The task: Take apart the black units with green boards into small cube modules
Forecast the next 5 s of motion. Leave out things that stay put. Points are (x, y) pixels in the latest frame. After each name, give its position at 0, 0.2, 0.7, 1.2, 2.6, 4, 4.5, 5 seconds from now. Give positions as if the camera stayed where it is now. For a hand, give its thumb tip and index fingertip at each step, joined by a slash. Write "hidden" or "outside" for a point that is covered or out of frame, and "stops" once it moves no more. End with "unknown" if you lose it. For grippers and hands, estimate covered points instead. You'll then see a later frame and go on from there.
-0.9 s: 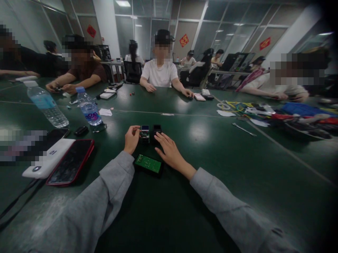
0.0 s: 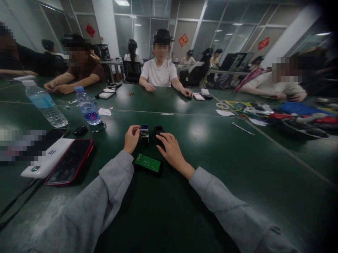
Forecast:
green circuit board module: (144, 134) (144, 134) (147, 135) (150, 135) (150, 135) (152, 135) (155, 138) (160, 138)
black plastic casing: (159, 133) (159, 133) (159, 135) (163, 135) (168, 134) hidden hidden hidden
left hand: (139, 130)/(139, 127) (139, 130)/(140, 127) (143, 134)/(143, 125) (146, 135)/(145, 126) (146, 135)/(144, 126) (147, 136)/(145, 127) (149, 137)/(149, 130) (147, 135)/(148, 129)
right hand: (159, 145)/(156, 136) (160, 146)/(156, 136) (160, 145)/(158, 136) (165, 141)/(164, 133) (175, 135)/(173, 133) (261, 171)/(267, 156) (154, 147)/(153, 138) (165, 141)/(164, 135)

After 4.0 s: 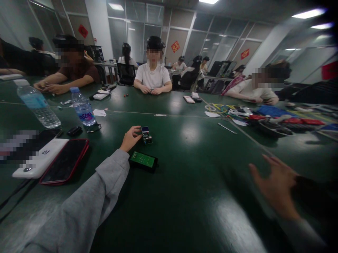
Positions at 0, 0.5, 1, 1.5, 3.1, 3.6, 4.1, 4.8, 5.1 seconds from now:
green circuit board module: (146, 135) (149, 137) (154, 137) (155, 137) hidden hidden hidden hidden hidden
green circuit board module: hidden hidden hidden hidden hidden hidden (213, 140) (147, 134) (148, 134)
black plastic casing: hidden hidden hidden hidden hidden hidden (210, 142) (147, 138) (148, 138)
right hand: (238, 162)/(243, 149) (149, 145)/(148, 137) (159, 139)/(158, 134) (155, 140)/(158, 135) unknown

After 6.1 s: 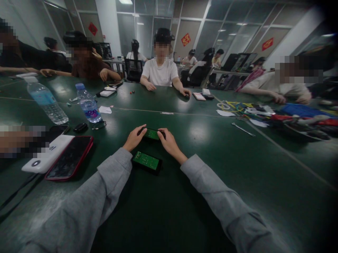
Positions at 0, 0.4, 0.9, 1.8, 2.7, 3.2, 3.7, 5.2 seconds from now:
black plastic casing: (152, 138) (151, 138) (151, 138) (155, 130) (155, 131) (155, 131) stops
left hand: (146, 129)/(147, 125) (145, 129)/(146, 124) (146, 129)/(146, 124) (143, 128)/(146, 125) (146, 131)/(145, 126) (145, 131)/(145, 127) (145, 131)/(144, 129) (144, 133)/(144, 132)
right hand: (159, 132)/(158, 131) (158, 133)/(157, 131) (157, 134)/(157, 131) (159, 136)/(159, 129) (158, 135)/(159, 131) (157, 136)/(158, 131) (156, 136)/(158, 131) (154, 140)/(155, 130)

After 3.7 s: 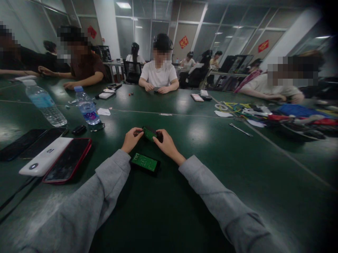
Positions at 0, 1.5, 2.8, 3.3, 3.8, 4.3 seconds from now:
green circuit board module: (149, 134) (148, 137) (145, 135) (144, 135) (141, 133) (137, 133)
left hand: (143, 133)/(142, 131) (143, 135)/(142, 133) (139, 131)/(138, 130) (139, 129)/(136, 126) (138, 130)/(136, 125) (132, 129)/(133, 123)

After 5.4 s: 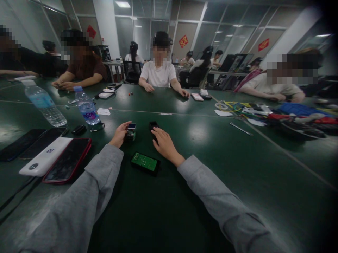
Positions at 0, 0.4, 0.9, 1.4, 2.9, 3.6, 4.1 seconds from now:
green circuit board module: (145, 161) (145, 161) (145, 161) (145, 161) (145, 160) (165, 152) (161, 153)
black plastic casing: (145, 167) (145, 167) (145, 167) (145, 167) (146, 166) (168, 151) (166, 150)
green circuit board module: (131, 131) (141, 130) stops
left hand: (130, 132)/(131, 122) (135, 132)/(134, 123) (139, 129)/(139, 123) (144, 142)/(142, 124) (134, 130)/(136, 130) (158, 153)/(156, 147) (155, 151)/(151, 149)
right hand: (155, 140)/(151, 131) (155, 139)/(152, 130) (155, 139)/(149, 132) (154, 139)/(150, 132) (148, 173)/(150, 160) (169, 160)/(170, 149) (167, 162)/(165, 148)

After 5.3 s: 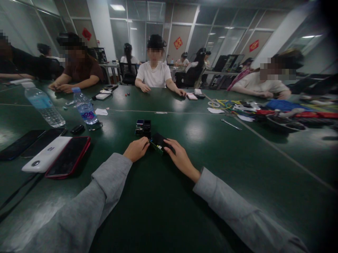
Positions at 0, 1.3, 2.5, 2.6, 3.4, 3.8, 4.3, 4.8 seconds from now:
green circuit board module: (157, 147) (158, 148) (163, 145) (162, 146) (157, 144) (158, 134) (155, 128) (155, 128)
black plastic casing: (163, 143) (166, 140) (170, 137) (170, 137) (170, 137) (170, 137) (170, 137) (167, 131)
left hand: (149, 144)/(149, 145) (149, 145)/(148, 146) (151, 146)/(151, 146) (151, 146)/(151, 145) (150, 147)/(151, 146) (146, 138)/(147, 137) (130, 128)/(132, 126) (131, 125)/(133, 123)
right hand: (166, 148)/(164, 140) (171, 143)/(170, 138) (167, 151)/(165, 143) (166, 152)/(162, 143) (158, 155)/(152, 148) (159, 143)/(153, 137) (156, 140)/(154, 129) (169, 131)/(168, 125)

